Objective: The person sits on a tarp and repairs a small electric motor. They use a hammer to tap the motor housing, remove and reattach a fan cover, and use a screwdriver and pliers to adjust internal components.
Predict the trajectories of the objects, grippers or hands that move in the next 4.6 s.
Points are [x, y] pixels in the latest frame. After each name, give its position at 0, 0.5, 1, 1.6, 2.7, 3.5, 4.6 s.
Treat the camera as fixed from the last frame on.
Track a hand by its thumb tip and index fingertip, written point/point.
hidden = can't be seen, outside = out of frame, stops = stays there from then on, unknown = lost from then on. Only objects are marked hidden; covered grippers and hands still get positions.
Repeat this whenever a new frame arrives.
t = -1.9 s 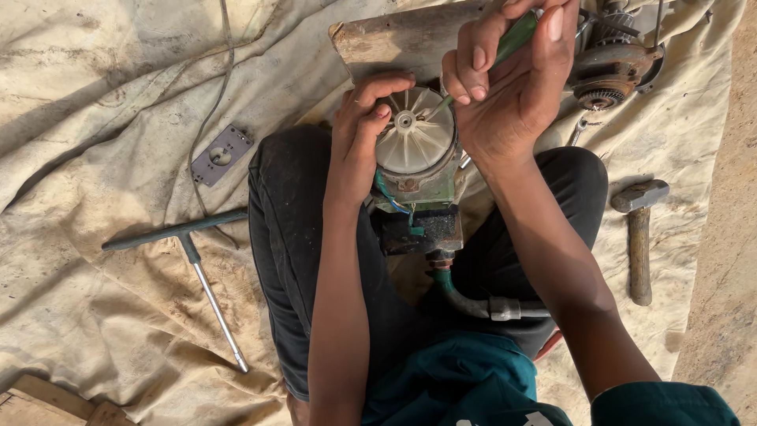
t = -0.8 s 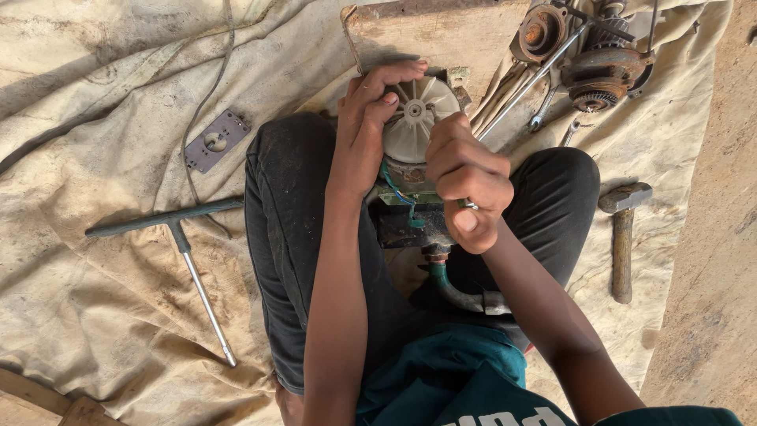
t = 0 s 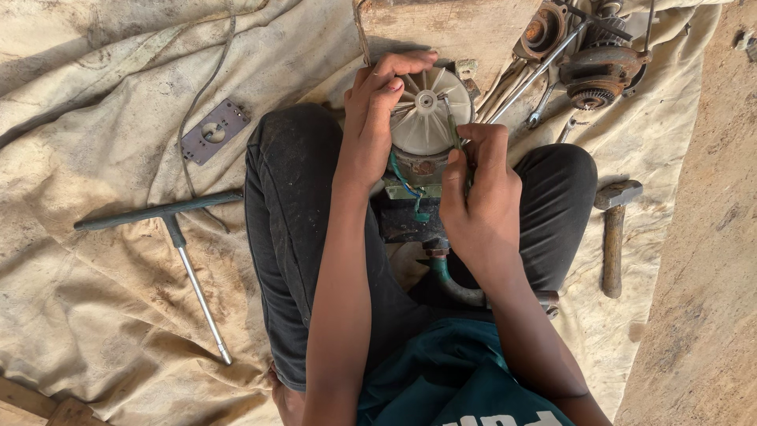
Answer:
small green screwdriver: [458, 142] [478, 154] [468, 141] [446, 137] [481, 81] [454, 128] [434, 150]
left hand: [396, 83]/[429, 71] [397, 67]/[428, 75] [410, 71]/[431, 72] [392, 66]/[429, 70] [380, 67]/[423, 74] [379, 65]/[416, 69] [378, 63]/[411, 58]
right hand: [458, 153]/[468, 133] [465, 147]/[472, 132] [459, 144]/[462, 128] [451, 148]/[462, 116] [514, 26]/[531, 65] [453, 136]/[449, 110] [425, 159]/[451, 139]

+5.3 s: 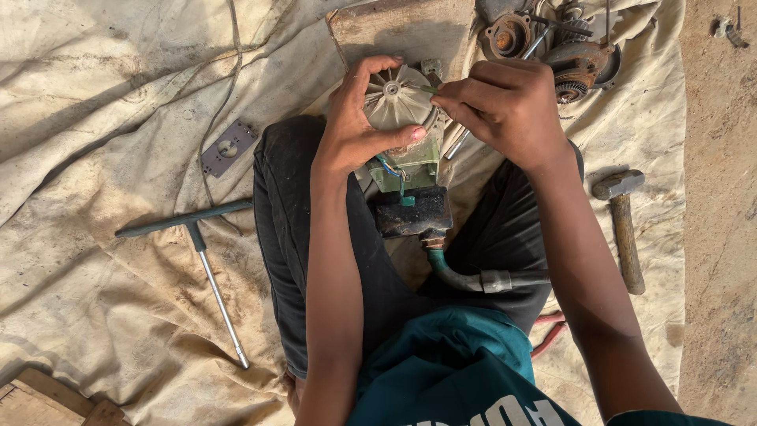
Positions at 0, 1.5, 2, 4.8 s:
small green screwdriver: [438, 93] [580, 137] [589, 150] [589, 150]
left hand: [424, 138]/[395, 68] [379, 94]/[378, 64] [370, 103]/[366, 71] outside
right hand: [437, 102]/[446, 94] [573, 159]/[587, 136] [483, 111]/[485, 104] [455, 93]/[484, 74]

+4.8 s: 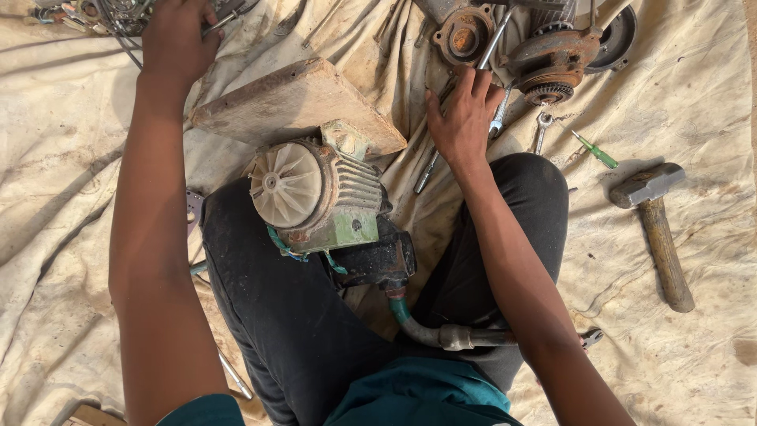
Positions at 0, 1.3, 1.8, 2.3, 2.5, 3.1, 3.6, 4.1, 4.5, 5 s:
electric pump motor with fan on wooden base: [329, 201] [329, 201] [329, 201] [329, 201] [329, 201] [324, 192] [341, 188] [339, 186] [340, 182] [344, 175]
long thin metal nail: [220, 22] hidden hidden hidden [223, 131] [340, 146] [355, 147] [345, 151] [350, 162] [494, 183]
right hand: [431, 97]/[460, 69] [427, 103]/[455, 76] [425, 106]/[451, 79] [426, 86]/[451, 63] [424, 116]/[435, 74] [340, 173]/[342, 164] [335, 163]/[336, 159] [332, 176]/[330, 175] [333, 187]/[336, 180] [504, 193]/[506, 186]

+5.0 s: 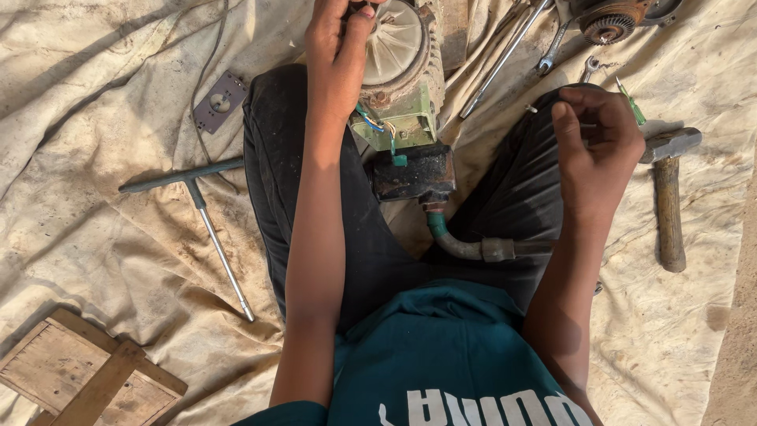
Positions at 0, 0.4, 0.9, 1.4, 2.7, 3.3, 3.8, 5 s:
electric pump motor with fan on wooden base: [396, 85] [379, 89] [373, 84] [364, 83] [395, 99] [401, 97] [398, 96] [388, 87]
red-handled cutting pliers: [581, 297] [581, 297] [567, 300] [558, 299] [446, 65] [439, 71] [429, 77] [458, 84]
long thin metal nail: [544, 112] [479, 110] [479, 110] [479, 110] [479, 110] [479, 110] hidden hidden
left hand: [365, 9]/[377, 8] [339, 12]/[354, 6] [327, 12]/[343, 6] [314, 13]/[328, 6] [362, 20]/[375, 10] [372, 20]/[378, 21] [354, 20]/[380, 14] [419, 103]/[409, 116]
right hand: [565, 109]/[569, 103] [561, 239]/[576, 231] [511, 288]/[545, 293] [523, 292]/[530, 304] [476, 42]/[459, 60] [469, 46]/[459, 57] [450, 43]/[439, 54] [471, 90]/[458, 81]

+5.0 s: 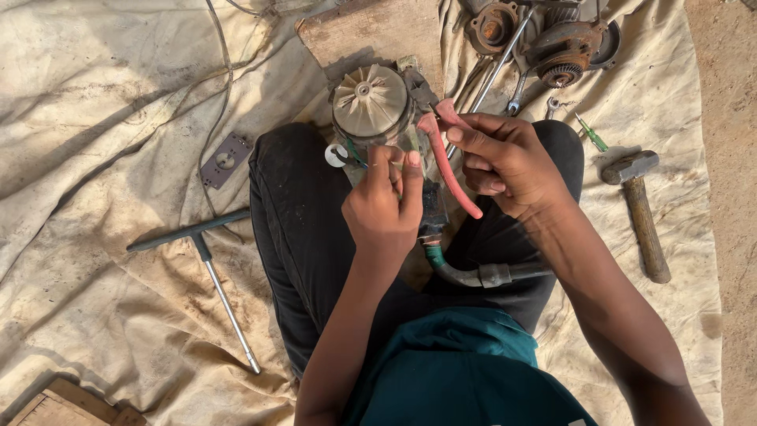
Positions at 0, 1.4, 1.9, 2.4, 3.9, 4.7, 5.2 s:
electric pump motor with fan on wooden base: [381, 136] [381, 136] [381, 136] [384, 141] [391, 153] [388, 152] [385, 145]
red-handled cutting pliers: [444, 130] [439, 134] [439, 132] [439, 150] [452, 186] [529, 202] [561, 269]
left hand: [411, 148]/[403, 160] [439, 169]/[457, 181] [384, 141]/[373, 156] [401, 150]/[368, 88] [405, 164]/[384, 109] [394, 157]/[370, 101] [371, 124]/[355, 88]
right hand: [455, 134]/[442, 127] [448, 115]/[434, 140] [464, 122]/[428, 148] [440, 139]/[426, 173] [485, 207]/[452, 205] [545, 213]/[502, 206] [555, 271]/[569, 264]

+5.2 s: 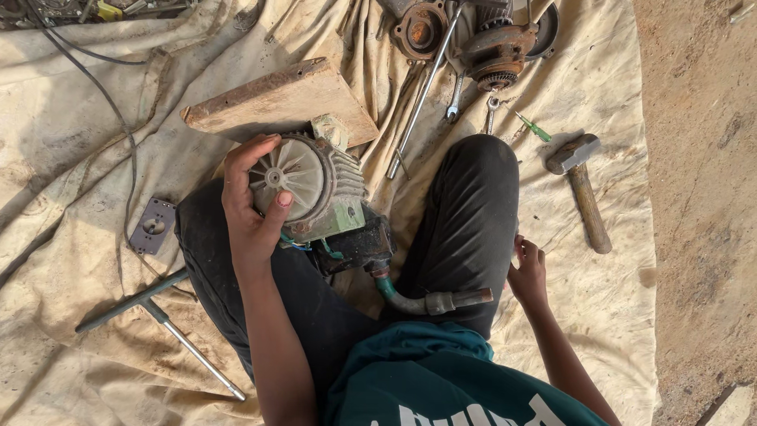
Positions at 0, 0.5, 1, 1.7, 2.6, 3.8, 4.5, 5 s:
electric pump motor with fan on wooden base: [317, 195] [316, 195] [322, 191] [321, 188] [323, 182] stops
small green screwdriver: [533, 128] [523, 124] [410, 163] [351, 190] [340, 190] [357, 162] [349, 156] [343, 161]
left hand: [293, 192]/[271, 145] [285, 187]/[268, 139] [300, 182]/[281, 134] [299, 162]/[287, 128] [334, 181]/[290, 125] [342, 185]/[297, 125] [338, 181]/[301, 131] [323, 175]/[299, 133]
right hand: [512, 247]/[525, 239] [526, 132]/[531, 116] [427, 172]/[419, 153] [349, 195]/[334, 163] [344, 193]/[326, 164] [349, 168]/[324, 148] [357, 172]/[335, 149] [349, 176]/[333, 149]

